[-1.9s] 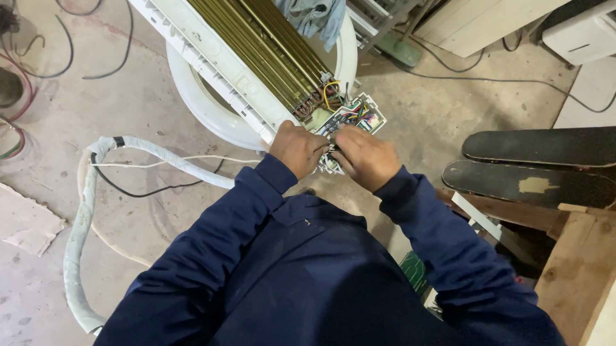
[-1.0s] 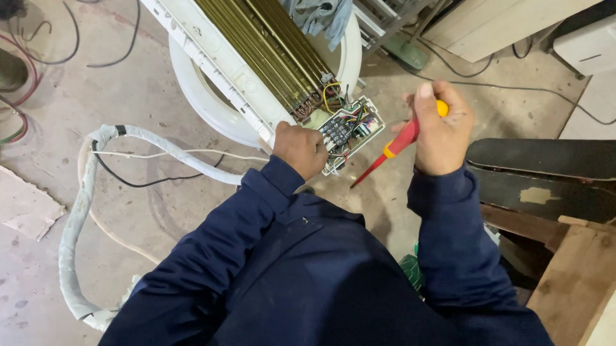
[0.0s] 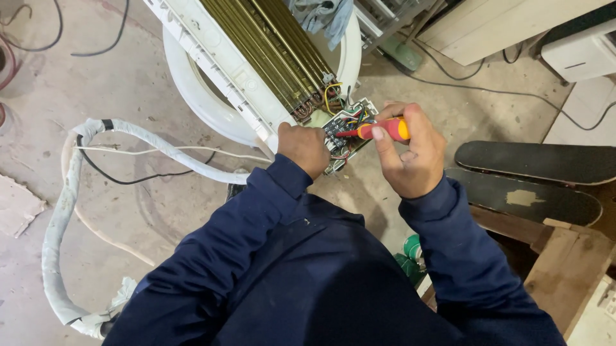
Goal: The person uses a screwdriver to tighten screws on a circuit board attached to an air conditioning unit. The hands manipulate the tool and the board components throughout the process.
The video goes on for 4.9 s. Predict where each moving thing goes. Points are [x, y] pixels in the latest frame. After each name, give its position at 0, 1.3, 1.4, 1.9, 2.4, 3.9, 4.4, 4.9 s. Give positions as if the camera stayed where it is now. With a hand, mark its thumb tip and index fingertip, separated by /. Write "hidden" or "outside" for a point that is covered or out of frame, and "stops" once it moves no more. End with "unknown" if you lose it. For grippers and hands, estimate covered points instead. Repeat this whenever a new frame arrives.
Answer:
right hand: [380, 127]/[388, 121] [362, 134]/[385, 105] [362, 130]/[387, 108] [363, 130]/[386, 106] [368, 132]/[388, 116] [367, 133]/[388, 112] [367, 144]/[373, 110] [358, 132]/[381, 118]

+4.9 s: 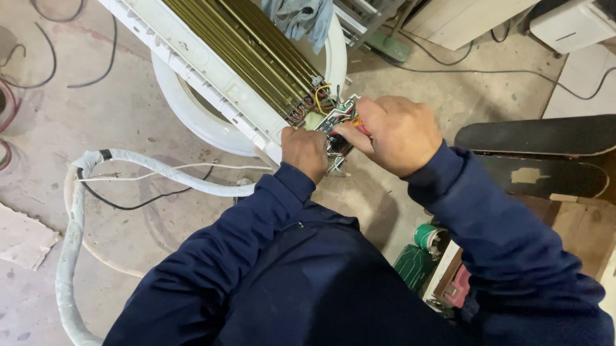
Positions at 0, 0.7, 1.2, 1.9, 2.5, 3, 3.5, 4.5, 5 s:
red and yellow screwdriver: [355, 126] [345, 127] [364, 129] [357, 147] [426, 154] [407, 160] [395, 164] [378, 173] [397, 155]
left hand: [323, 145]/[321, 150] [322, 151]/[320, 155] [310, 154]/[306, 158] [315, 157]/[311, 156] [326, 154]/[319, 156] [326, 153]/[318, 156] [329, 155]/[322, 157] [327, 151]/[319, 157] [321, 151]/[314, 157]
right hand: [347, 134]/[367, 117] [344, 127]/[360, 123] [357, 131]/[375, 131] [344, 159]/[356, 132] [423, 138]/[435, 129] [342, 166]/[341, 156] [346, 160]/[343, 156] [390, 138]/[386, 139] [409, 157]/[444, 134]

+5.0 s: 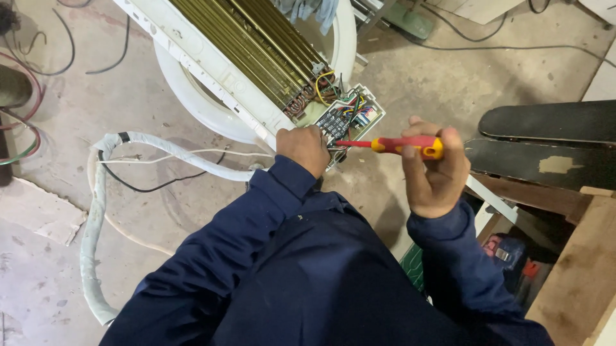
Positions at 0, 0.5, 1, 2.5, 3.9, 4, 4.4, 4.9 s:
red and yellow screwdriver: [395, 145] [376, 136] [367, 142] [372, 133] [370, 127] stops
right hand: [410, 146]/[447, 121] [380, 134]/[390, 126] [367, 140]/[371, 135] [362, 149]/[384, 109] [364, 135]/[387, 122] [362, 135]/[382, 118] [382, 139]/[376, 122] [369, 138]/[387, 118]

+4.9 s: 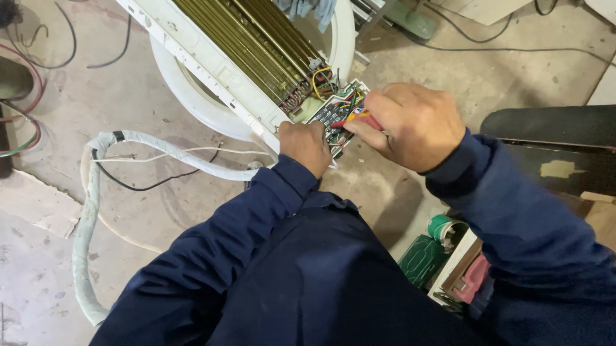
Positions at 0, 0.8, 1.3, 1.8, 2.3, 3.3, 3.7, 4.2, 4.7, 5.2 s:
red and yellow screwdriver: [359, 120] [345, 122] [336, 126] [342, 127] [372, 122] [349, 116] [352, 118] [352, 119] [401, 148] [340, 153]
left hand: [323, 138]/[320, 140] [320, 136]/[317, 138] [318, 136]/[313, 138] [259, 148]/[261, 145] [310, 142]/[305, 144] [318, 135]/[311, 138] [326, 136]/[321, 141] [328, 140]/[320, 146] [324, 145]/[315, 147] [324, 144]/[318, 146]
right hand: [359, 132]/[377, 112] [336, 146]/[348, 101] [343, 141]/[347, 132] [338, 139]/[352, 127] [368, 122]/[393, 125] [344, 125]/[357, 113] [342, 127]/[361, 112] [341, 120]/[365, 118] [385, 130]/[393, 126] [331, 155]/[334, 143]

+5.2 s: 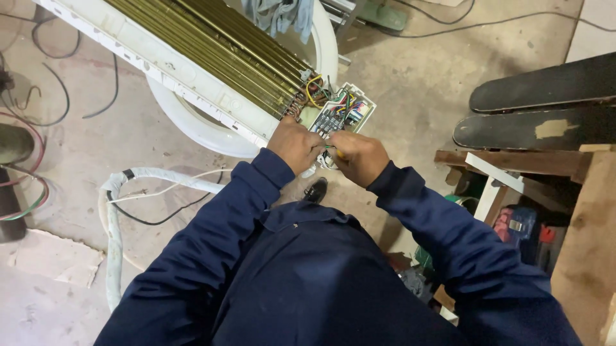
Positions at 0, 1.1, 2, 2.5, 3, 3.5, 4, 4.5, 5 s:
red and yellow screwdriver: [340, 154] [376, 123] [403, 138] [378, 133] [381, 127] [359, 127] [362, 123] [366, 129] [365, 128]
right hand: [331, 156]/[332, 145] [357, 122]/[365, 116] [406, 140]/[451, 114] [374, 134]/[394, 120] [380, 124]/[396, 113] [353, 134]/[372, 117] [372, 149]/[367, 98] [373, 140]/[376, 105] [376, 142]/[374, 103]

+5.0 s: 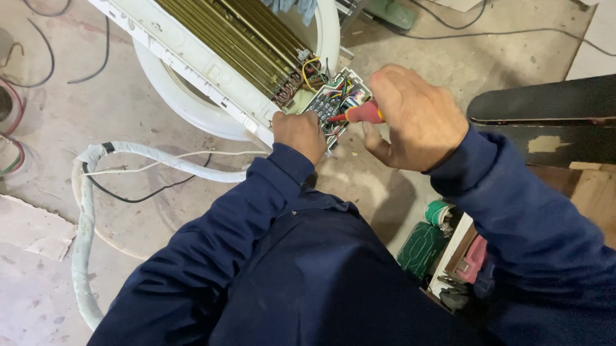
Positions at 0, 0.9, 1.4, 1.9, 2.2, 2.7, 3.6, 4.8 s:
left hand: [317, 127]/[313, 129] [319, 128]/[314, 131] [320, 128]/[314, 129] [321, 128]/[315, 131] [321, 128]/[318, 133] [324, 126]/[319, 132] [323, 130]/[315, 134] [307, 145]/[298, 146]
right hand: [370, 129]/[370, 87] [352, 141]/[359, 86] [360, 135]/[372, 79] [363, 120]/[375, 88] [361, 120]/[375, 83] [359, 122]/[378, 97] [363, 126]/[378, 90] [364, 123]/[383, 101]

